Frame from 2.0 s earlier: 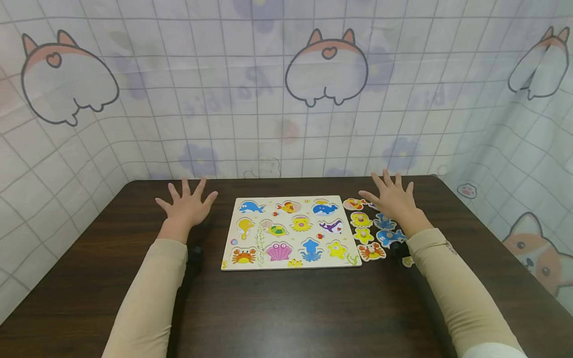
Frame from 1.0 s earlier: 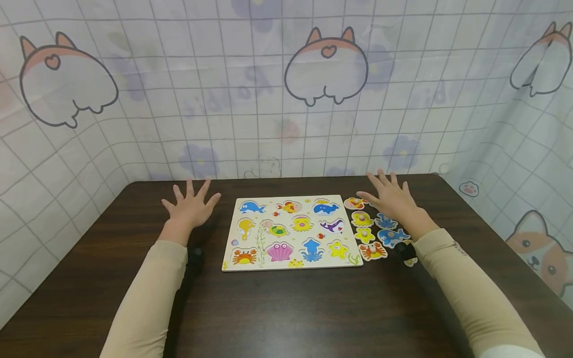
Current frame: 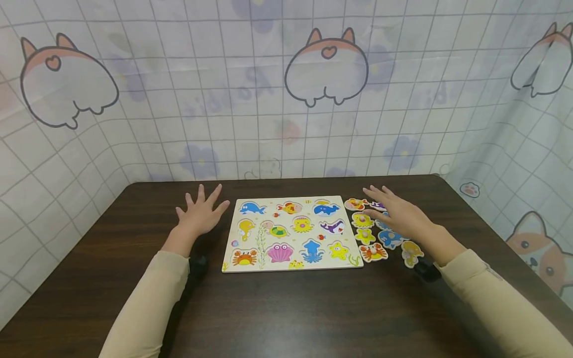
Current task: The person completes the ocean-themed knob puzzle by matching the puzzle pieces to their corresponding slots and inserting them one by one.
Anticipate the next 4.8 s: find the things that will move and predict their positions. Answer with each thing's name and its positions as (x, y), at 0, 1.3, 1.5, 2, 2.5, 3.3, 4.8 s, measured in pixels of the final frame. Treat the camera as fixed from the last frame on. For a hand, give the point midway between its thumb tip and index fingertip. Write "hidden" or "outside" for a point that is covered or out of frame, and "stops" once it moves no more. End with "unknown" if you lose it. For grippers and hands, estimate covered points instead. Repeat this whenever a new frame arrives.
orange crab puzzle piece: (373, 253) (373, 253) (373, 253) (373, 253) (373, 253) (372, 253) (348, 239)
left hand: (226, 193) (240, 214) stops
right hand: (360, 201) (361, 224) (363, 228) (364, 237) (366, 244) (369, 251) (344, 237)

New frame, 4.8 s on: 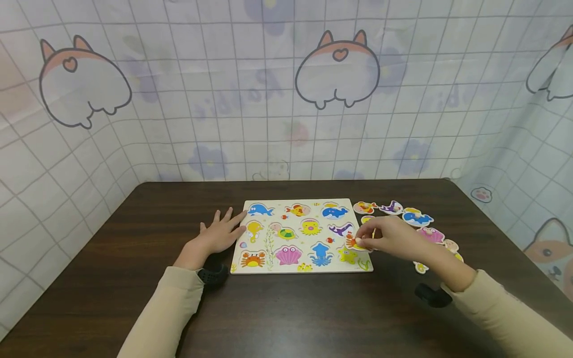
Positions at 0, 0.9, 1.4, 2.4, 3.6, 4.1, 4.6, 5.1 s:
orange crab puzzle piece: (357, 243) (316, 239) (294, 242) (265, 253) (253, 258) stops
right hand: (353, 241) (314, 238) (292, 243) (265, 249) (253, 255) stops

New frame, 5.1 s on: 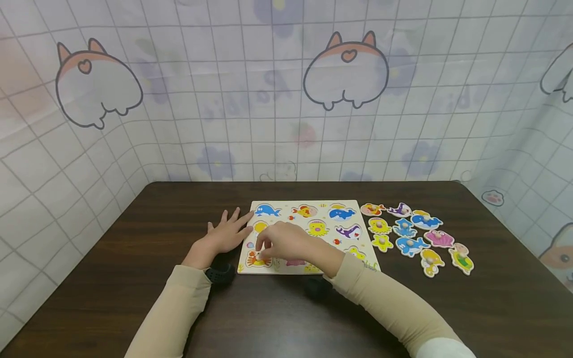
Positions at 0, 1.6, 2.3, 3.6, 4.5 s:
right hand: (260, 252) (329, 229) (365, 230) (376, 240) (376, 238)

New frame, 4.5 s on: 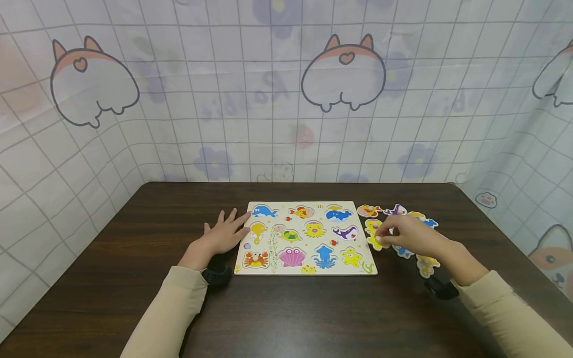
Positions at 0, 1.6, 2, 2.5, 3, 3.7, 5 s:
yellow starfish puzzle piece: (379, 242) (355, 255) stops
right hand: (373, 239) (353, 252) (350, 252) (347, 253) (347, 254) (346, 254) (365, 229)

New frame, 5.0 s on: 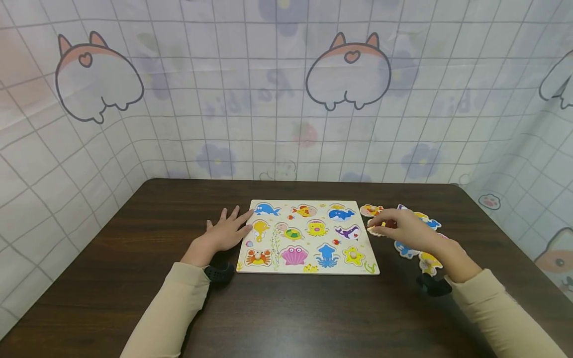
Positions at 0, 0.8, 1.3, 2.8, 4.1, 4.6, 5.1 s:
round yellow sea creature puzzle piece: (377, 228) (377, 228) (379, 227) (376, 221) (337, 216) (324, 223) (319, 226)
right hand: (367, 228) (375, 222) (374, 225) (370, 218) (332, 214) (322, 219) (316, 222)

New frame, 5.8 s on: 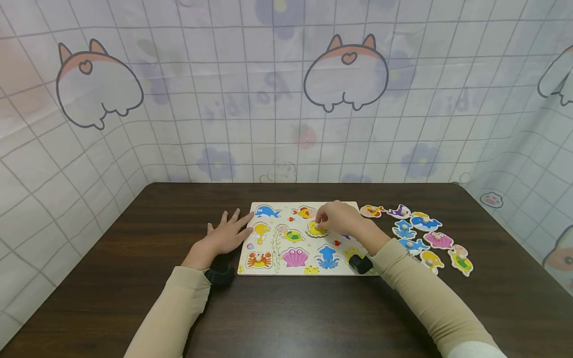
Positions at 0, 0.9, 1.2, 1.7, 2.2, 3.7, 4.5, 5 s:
right hand: (315, 226) (313, 227) (314, 224) (328, 211) (343, 198) (369, 209) stops

